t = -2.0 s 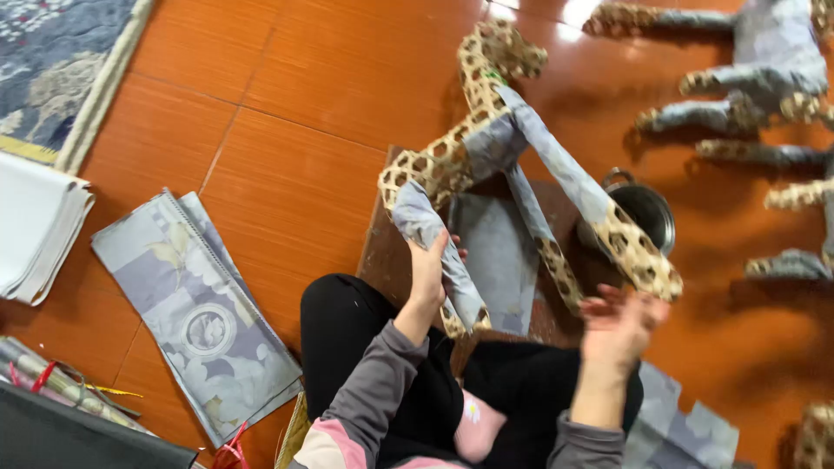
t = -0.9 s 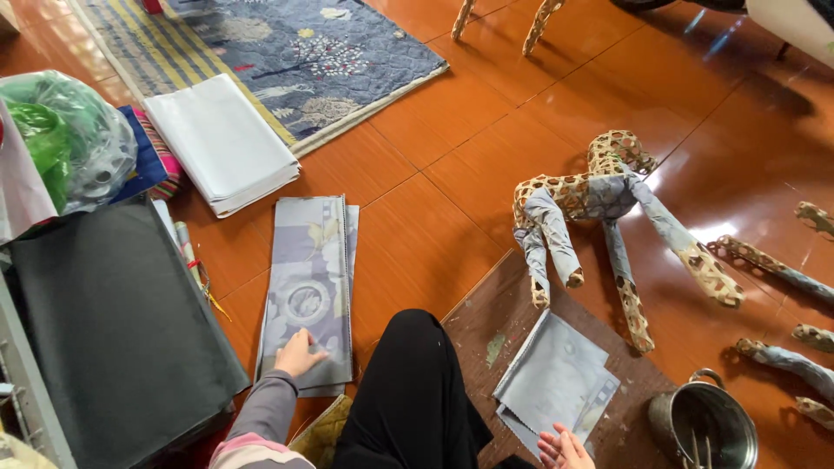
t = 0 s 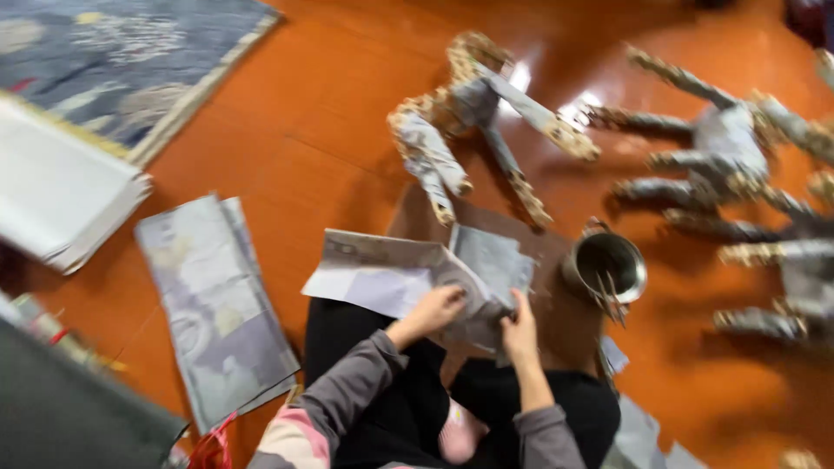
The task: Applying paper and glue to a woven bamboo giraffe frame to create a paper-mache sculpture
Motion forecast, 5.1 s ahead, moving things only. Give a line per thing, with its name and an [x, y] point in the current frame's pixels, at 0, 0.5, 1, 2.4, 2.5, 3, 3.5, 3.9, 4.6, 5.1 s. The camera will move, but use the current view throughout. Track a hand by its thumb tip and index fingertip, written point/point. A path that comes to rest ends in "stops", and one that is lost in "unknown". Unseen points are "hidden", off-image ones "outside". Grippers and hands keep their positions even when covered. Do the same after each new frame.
long grey patterned paper sheet: [410, 280] [458, 281] [466, 293] [463, 276] stops
bamboo glue sticks: [609, 294] [609, 294] [615, 281] [513, 345] [527, 350] [508, 306] [513, 287] [544, 303] [590, 297] [586, 269]
left hand: [465, 305]/[467, 293] [420, 284]/[421, 272] [388, 270]/[367, 252] [385, 259]/[386, 253] [384, 261]/[386, 256] [383, 261]/[383, 256] [384, 263]/[382, 254] [380, 263]/[384, 255] [384, 259]/[383, 252] [387, 253]/[377, 249]
right hand: [504, 319]/[513, 288] [547, 318]/[554, 313] [615, 300]/[618, 311] [493, 375]/[492, 367] [509, 373]/[508, 367] [497, 358]/[510, 331] [490, 338]/[512, 314] [516, 338]/[534, 326] [558, 335]/[565, 326] [572, 304]/[566, 299]

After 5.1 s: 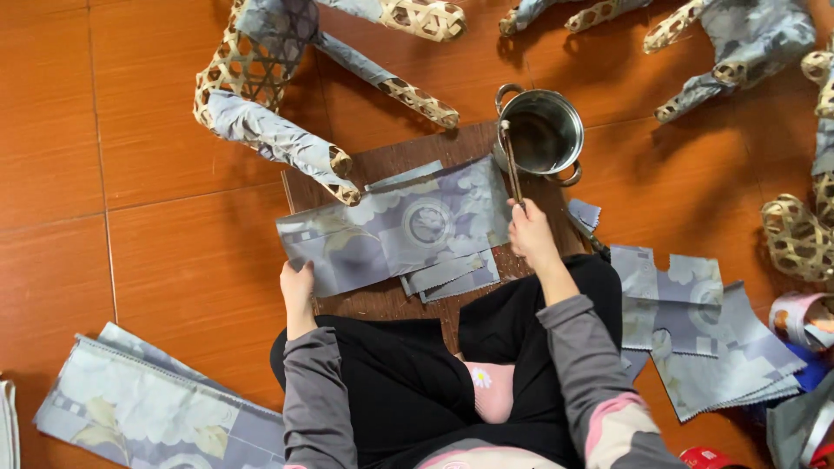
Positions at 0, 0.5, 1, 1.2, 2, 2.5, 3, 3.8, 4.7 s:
bamboo glue sticks: [512, 165] [445, 246] [311, 255] [303, 230] [431, 280] [430, 213] [483, 249] [453, 212] [554, 172]
left hand: [308, 260]/[296, 260] [307, 269]/[303, 263] [307, 277]/[308, 262] [309, 278]/[308, 266] [297, 268]/[303, 266] [319, 264]/[309, 260] [314, 263]/[304, 260] [310, 267]/[302, 262] [269, 261]/[258, 253]
right hand: [517, 205]/[508, 202] [468, 277]/[464, 260] [367, 268]/[336, 255] [355, 251]/[326, 232] [460, 313]/[454, 300] [444, 242]/[442, 233] [502, 280]/[501, 269] [466, 245]/[464, 235] [268, 172]/[253, 102]

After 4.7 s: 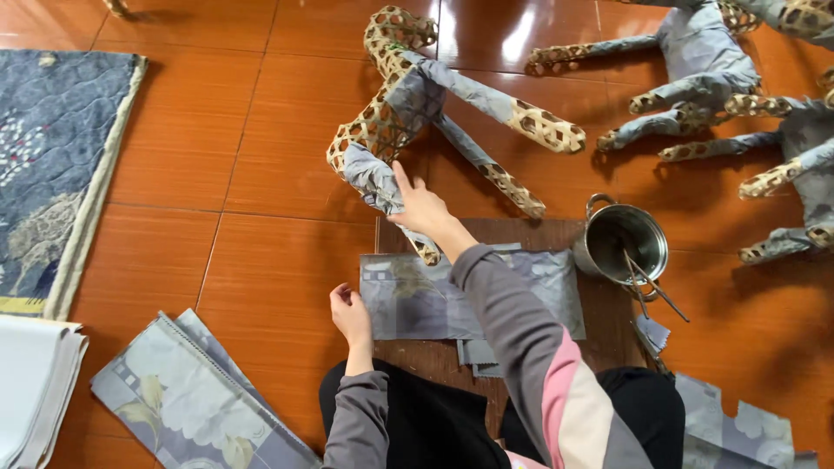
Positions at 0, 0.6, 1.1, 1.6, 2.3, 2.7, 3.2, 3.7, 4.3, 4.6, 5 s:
woven bamboo giraffe frame: [394, 117] [400, 228] [593, 324] [567, 368] [595, 346] [573, 327] [561, 350] [554, 338] [540, 336] [539, 313] [539, 313]
left hand: [353, 295]/[345, 285] [434, 308]/[411, 286] [491, 387]/[459, 333] [495, 405]/[472, 330] [515, 465]/[458, 349] [501, 447]/[435, 348] [467, 388]/[436, 339] [461, 374]/[448, 358] [448, 379]/[453, 359] [413, 368]/[397, 323] [371, 297]/[352, 297]
right hand: [387, 220]/[396, 162] [505, 356]/[502, 291] [538, 378]/[541, 351] [517, 387]/[531, 357] [494, 389]/[501, 372] [497, 387]/[505, 365] [500, 389]/[543, 357] [496, 395]/[532, 350] [511, 396]/[526, 336] [565, 334]/[571, 316] [576, 294]/[574, 287]

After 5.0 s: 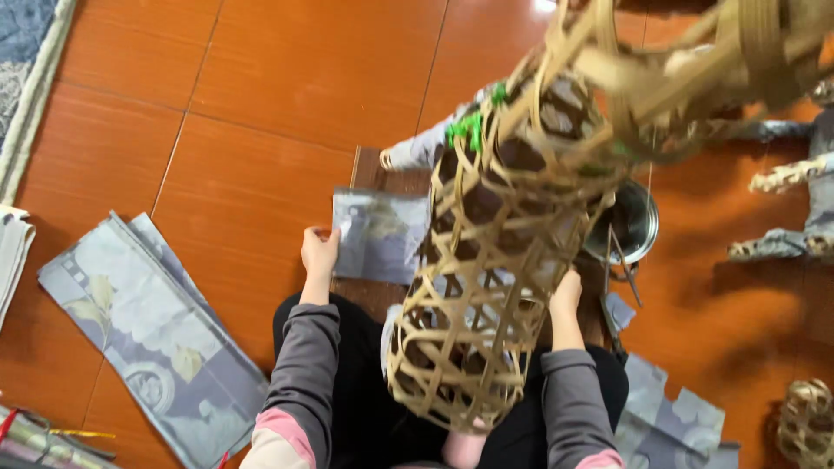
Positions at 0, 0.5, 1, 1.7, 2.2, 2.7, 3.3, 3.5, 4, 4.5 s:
woven bamboo giraffe frame: [495, 261] [495, 261] [495, 261] [495, 261] [496, 259] [507, 357] [471, 399] [470, 391] [465, 425] [470, 406]
long grey patterned paper sheet: [424, 242] [421, 240] [447, 276] [508, 303] [559, 303] [559, 393] [466, 398] [456, 390] [441, 405] [425, 407]
small grey-purple paper scrap: hidden hidden hidden hidden hidden [669, 321] [549, 336] [537, 332] [532, 348] [539, 340]
left hand: [342, 229]/[322, 226] [349, 229]/[343, 220] [300, 259]/[310, 256] [331, 239]/[335, 226] [439, 130]/[448, 93] [401, 389]/[419, 293] [466, 345]/[398, 274] [455, 345]/[399, 278] [462, 373]/[375, 289] [471, 342]/[415, 250]
right hand: [549, 259]/[549, 251] [512, 252]/[513, 243] [580, 329]/[592, 294] [626, 327]/[641, 264] [649, 241]/[682, 172] [571, 367]/[566, 291] [507, 432]/[486, 334] [467, 417]/[458, 329] [430, 414]/[429, 342] [429, 423]/[422, 360]

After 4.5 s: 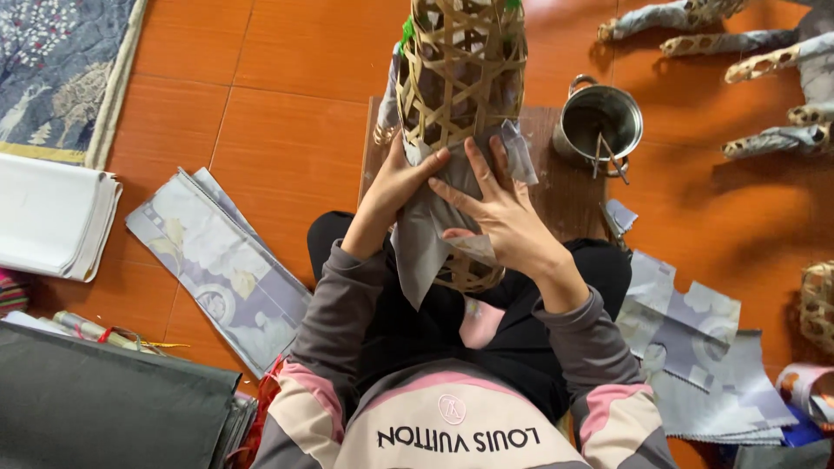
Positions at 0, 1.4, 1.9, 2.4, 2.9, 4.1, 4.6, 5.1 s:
woven bamboo giraffe frame: [459, 156] [379, 78] [370, 102] [383, 101] [403, 106] [517, 108] [509, 110] [488, 103]
long grey patterned paper sheet: [437, 215] [399, 95] [394, 107] [413, 109] [432, 121] [563, 127] [551, 123] [524, 126]
small grey-purple paper scrap: [519, 152] outside [307, 31] [330, 20] [375, 18] [534, 48] [518, 53] [513, 51]
left hand: [464, 149]/[421, 111] [314, 101]/[324, 87] [328, 133]/[323, 145] [344, 121]/[310, 134] [343, 109]/[317, 119] [408, 199]/[394, 173] [365, 227]/[357, 211] [419, 192]/[391, 152]
right hand: [442, 236]/[432, 183] [460, 258]/[485, 257] [447, 225]/[488, 188] [466, 217]/[474, 199] [527, 234]/[517, 231] [500, 199]/[515, 190] [648, 127]/[645, 119] [538, 52]/[538, 13]

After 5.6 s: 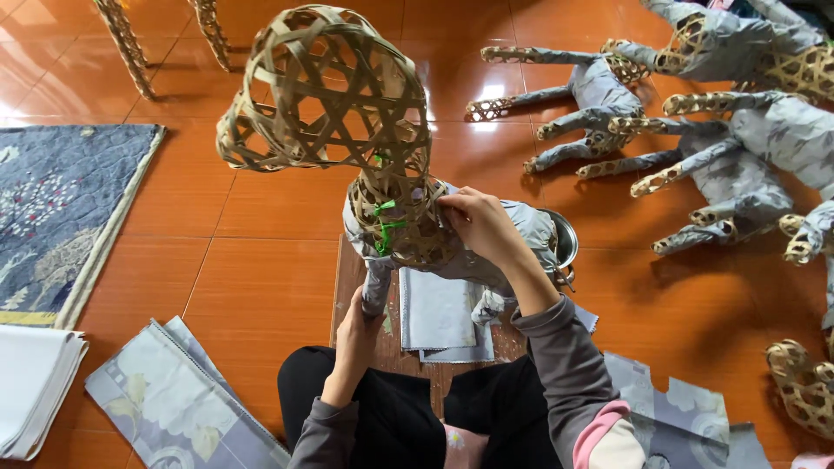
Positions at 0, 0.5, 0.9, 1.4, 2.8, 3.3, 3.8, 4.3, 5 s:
woven bamboo giraffe frame: [443, 234] [446, 233] [448, 231] [465, 200] [363, 148] [290, 67] [244, 53] [231, 80] [301, 121]
long grey patterned paper sheet: [502, 248] [507, 236] [486, 239] [510, 218] [372, 154] [297, 68] [250, 52] [238, 80] [311, 121]
small grey-purple paper scrap: [440, 208] [416, 189] [604, 318] hidden hidden hidden hidden hidden hidden
left hand: [388, 315]/[367, 283] [383, 317]/[364, 285] [379, 336]/[360, 298] [382, 299]/[374, 280] [254, 223]/[260, 225] [331, 223]/[317, 218] [333, 222]/[320, 216] [332, 221]/[318, 217] [324, 275]/[320, 268]
right hand: [450, 213]/[437, 203] [445, 194]/[435, 186] [596, 298]/[592, 298] [492, 311]/[505, 287] [386, 185]/[377, 200] [294, 87]/[299, 95] [256, 69]/[257, 76] [253, 98]/[257, 107] [319, 143]/[319, 151]

